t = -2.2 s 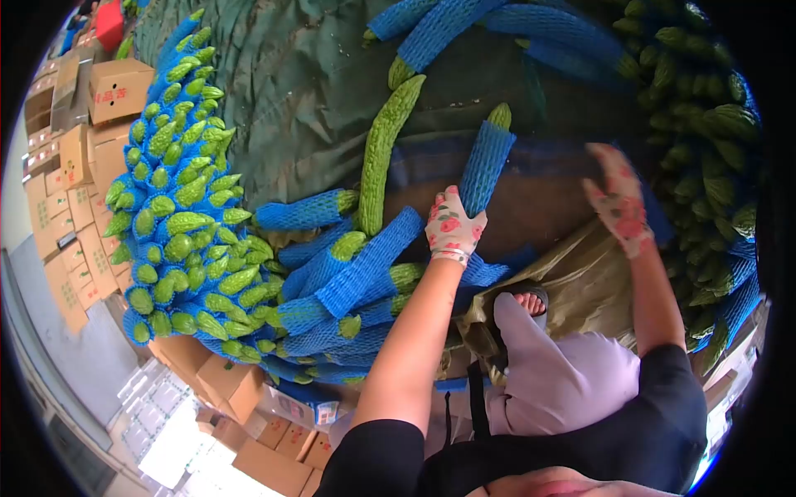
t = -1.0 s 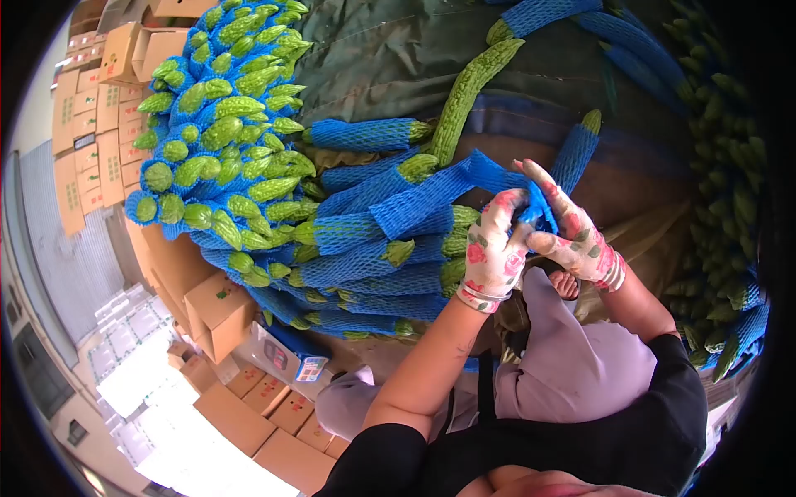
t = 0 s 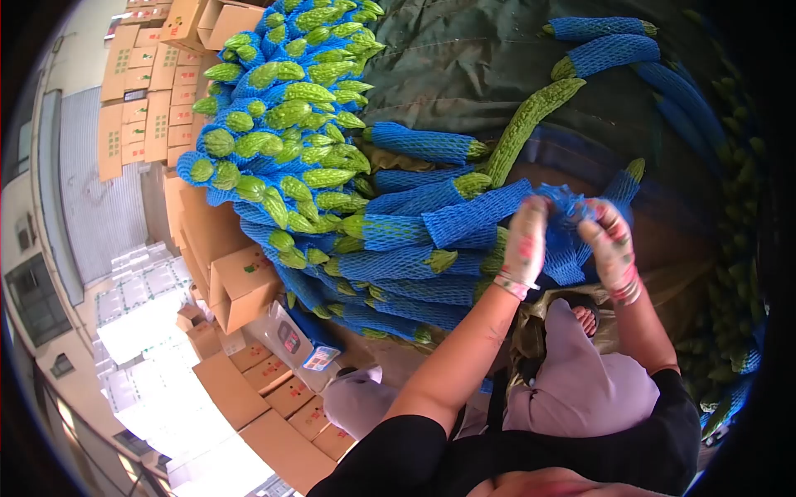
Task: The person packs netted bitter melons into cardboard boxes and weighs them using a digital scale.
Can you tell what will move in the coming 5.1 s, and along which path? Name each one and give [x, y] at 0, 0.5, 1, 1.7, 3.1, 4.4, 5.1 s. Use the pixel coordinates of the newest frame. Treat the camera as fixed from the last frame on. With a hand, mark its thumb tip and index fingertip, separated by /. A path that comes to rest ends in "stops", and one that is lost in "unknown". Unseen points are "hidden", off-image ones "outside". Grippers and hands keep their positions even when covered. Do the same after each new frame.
blue foam net sleeve: [566, 214] [540, 193] [507, 194] [530, 252] [595, 168] [668, 137] [580, 265]
long green bitter melon: [525, 122] [525, 122] [525, 122] [583, 93] [588, 169] [667, 142] [577, 257]
bunch of netted bitter melons: [682, 106] [682, 106] [682, 106] [682, 106] [682, 106] [700, 152] [571, 252]
left hand: [540, 206]/[548, 201] [555, 204]/[552, 184] [523, 162]/[520, 144] [560, 207]/[532, 187] [554, 243]/[552, 213] [674, 138]/[675, 153] [579, 313]/[549, 245]
right hand: [577, 232]/[577, 224] [545, 268]/[542, 263] [515, 279]/[509, 273] [572, 125]/[570, 118] [624, 151]/[596, 138] [687, 114]/[684, 128] [590, 299]/[577, 247]

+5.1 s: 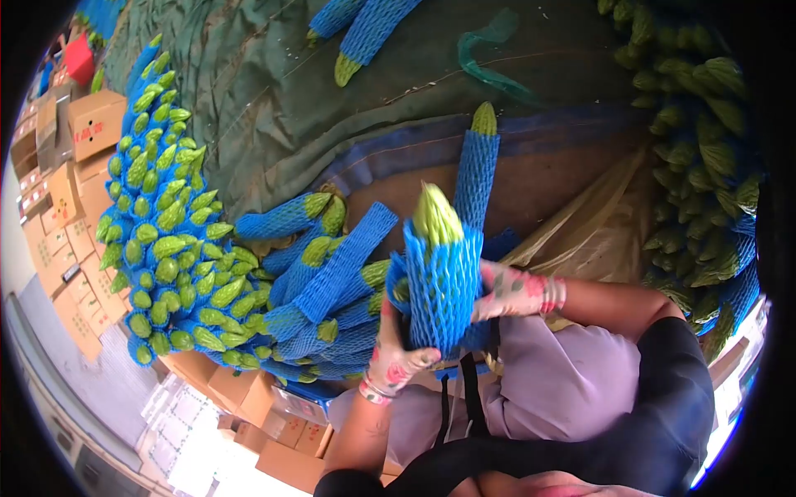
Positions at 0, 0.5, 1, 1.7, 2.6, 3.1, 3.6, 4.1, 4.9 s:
long green bitter melon: [442, 273] [437, 292] [436, 292] hidden hidden hidden hidden hidden hidden
bunch of netted bitter melons: [417, 288] [469, 306] [468, 307] hidden hidden hidden hidden hidden hidden
pair of netted bitter melons: [358, 25] [358, 25] outside [405, 343] [424, 332] stops
netted bitter melon: [281, 219] [281, 219] [281, 219] [281, 219] [266, 219] [380, 348] [476, 338] [495, 329] [495, 329]
left hand: [439, 358]/[402, 280] [450, 343]/[406, 318] [449, 348]/[418, 323] [350, 388]/[374, 352] [402, 407]/[385, 385] [367, 453]/[359, 437] [333, 473]/[325, 462] outside/[344, 495] outside
right hand: [465, 321]/[437, 263] [421, 114]/[409, 96] [393, 32]/[354, 20] [411, 395]/[383, 385] [289, 232]/[276, 206] [384, 393]/[380, 371] [447, 373]/[492, 351] [516, 423]/[544, 413] outside

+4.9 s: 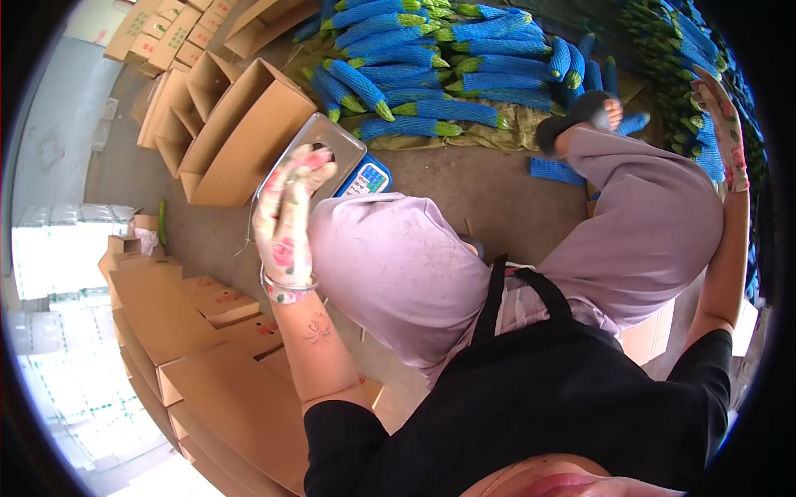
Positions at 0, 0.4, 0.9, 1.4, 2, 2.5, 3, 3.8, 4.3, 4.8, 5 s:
open cardboard box: [243, 134] [243, 134] [242, 129] [226, 136] [278, 179] [300, 184] stops
netted bitter melon: [358, 87] [358, 87] [358, 87] [358, 87] [358, 87] [358, 87] [358, 87] [259, 115] [298, 135] stops
left hand: [297, 184]/[293, 152] [291, 241]/[267, 233] [245, 151]/[226, 129] [222, 143]/[214, 136] [281, 188]/[272, 186] [349, 255]/[349, 247] [362, 269]/[363, 266] [267, 223]/[250, 218] [280, 197]/[272, 189] [298, 64]/[295, 68] [311, 96]/[308, 99]
right hand: [702, 86]/[694, 70] [566, 77]/[548, 59] [486, 90]/[474, 86] [478, 58]/[467, 54] [512, 73]/[495, 65] [514, 80]/[502, 76] [395, 82]/[397, 75] [298, 76]/[288, 70] [302, 44]/[297, 45] [337, 102]/[351, 84] [347, 95]/[354, 78]

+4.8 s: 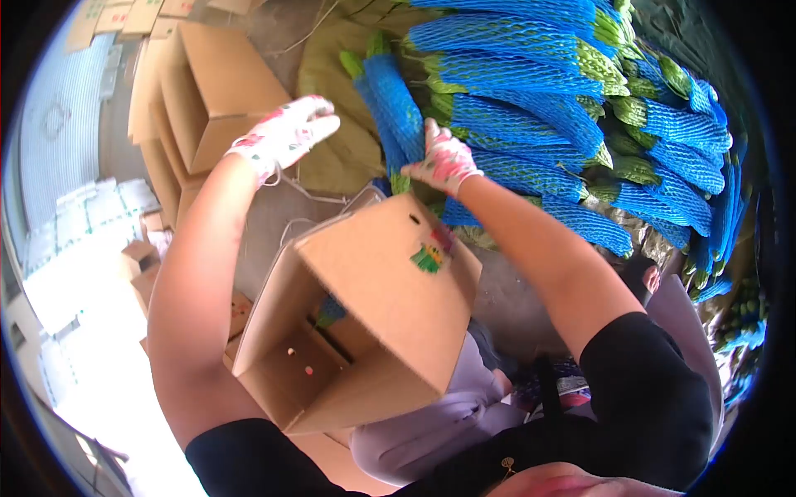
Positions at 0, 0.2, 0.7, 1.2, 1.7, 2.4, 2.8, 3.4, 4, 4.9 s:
netted bitter melon: [398, 109] [406, 98] [519, 140] [699, 197] [684, 430] [260, 343] [350, 338] hidden hidden hidden
netted bitter melon: [376, 114] [376, 114] [381, 114] [217, 211] [355, 324] [379, 307] [379, 307] hidden hidden hidden
netted bitter melon: [578, 221] [578, 221] [578, 221] [578, 221] [578, 221] [578, 221] [565, 220] [409, 469] [351, 340] hidden
netted bitter melon: [521, 249] [521, 249] [521, 249] [521, 249] [521, 249] [521, 249] [521, 249] [521, 249] [498, 209] outside
left hand: [334, 127]/[327, 117] [362, 153]/[354, 141] [404, 153]/[378, 134] [206, 354]/[202, 261] [312, 400]/[309, 372] [277, 427]/[241, 394] [303, 380]/[295, 362] outside/[380, 418] [338, 382]/[320, 341] outside/[178, 469]
right hand: [409, 168]/[435, 120] [430, 162]/[442, 117] [568, 267]/[585, 191] [692, 274]/[640, 213] [557, 412]/[598, 369] [580, 322]/[597, 270] [577, 245]/[587, 215] [564, 463]/[582, 412] [544, 245]/[550, 215] [539, 204]/[549, 179]

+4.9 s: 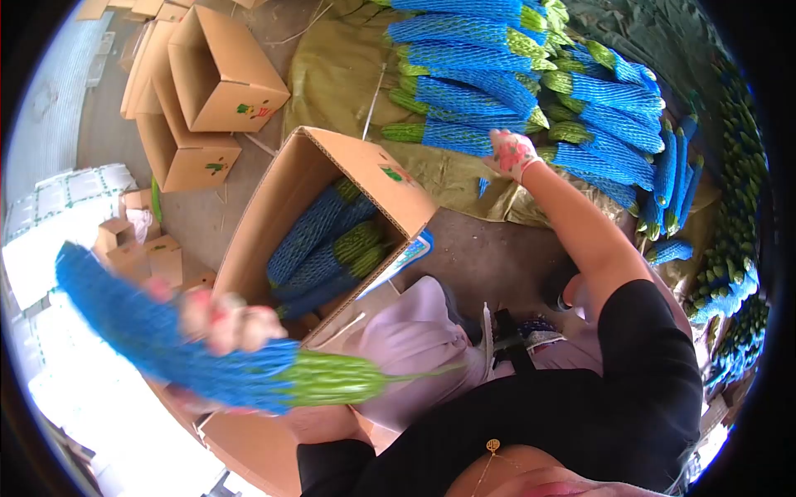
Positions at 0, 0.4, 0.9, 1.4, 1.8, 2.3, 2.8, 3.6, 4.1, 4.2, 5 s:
open cardboard box: [326, 236] [326, 236] [326, 236] [326, 236] [326, 236] [326, 236] [326, 236] [308, 260] [350, 376] [372, 403] [425, 456]
netted bitter melon: [218, 354] [313, 248] [350, 262] [322, 317] hidden hidden hidden hidden hidden hidden hidden
netted bitter melon: [450, 137] [445, 145] [469, 151] [305, 258] [279, 306] [297, 315] stops
left hand: [189, 417]/[152, 272] [283, 320]/[264, 271] [317, 301]/[309, 264] [260, 358]/[244, 339] [255, 372]/[243, 359] [278, 388]/[263, 374] [286, 362]/[260, 344] [287, 368]/[280, 363] [407, 442]/[406, 443] [432, 450]/[433, 451] [454, 467]/[450, 466]
right hand: [487, 157]/[494, 138] [492, 168]/[491, 144] [519, 165]/[516, 135] [486, 207]/[409, 114] [310, 270]/[276, 255] [558, 245]/[537, 198] [615, 280]/[607, 241] [379, 197]/[383, 185] [297, 330]/[290, 315] [322, 380]/[318, 369] [406, 383]/[395, 376]

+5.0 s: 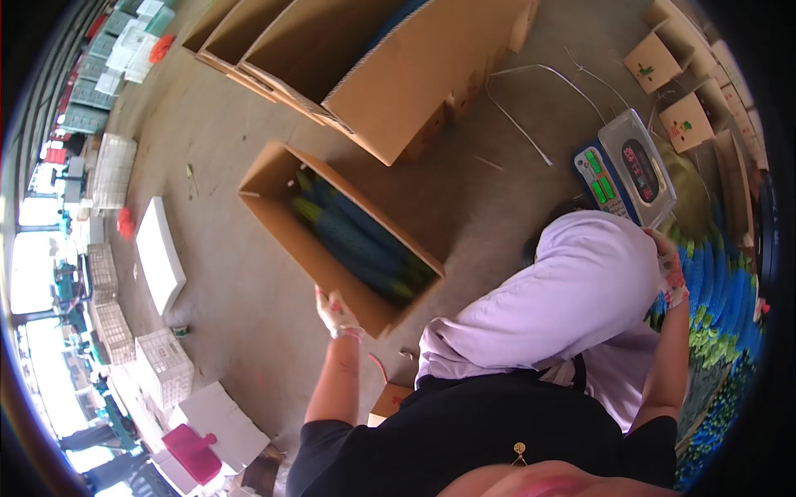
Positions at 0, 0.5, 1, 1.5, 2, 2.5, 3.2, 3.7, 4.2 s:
open cardboard box: [342, 236] [310, 168] [346, 185] [571, 225] hidden hidden hidden hidden hidden
open cardboard box: [734, 186] [734, 186] [734, 186] [734, 186] [734, 186] [734, 186] [734, 187] [728, 191] [745, 203]
left hand: [326, 285]/[324, 279] [286, 183]/[285, 178] [372, 209]/[375, 217] [660, 154]/[660, 134] [697, 94]/[695, 78] [682, 84]/[673, 77] [671, 74]/[663, 64] [686, 111]/[680, 107] [690, 116]/[681, 112]
right hand: [642, 246]/[636, 233] [702, 320]/[704, 309] [660, 370]/[661, 361] [676, 343]/[673, 334] [643, 429]/[642, 425] [695, 357]/[692, 357] [736, 225]/[738, 225] [734, 231]/[740, 233] unknown

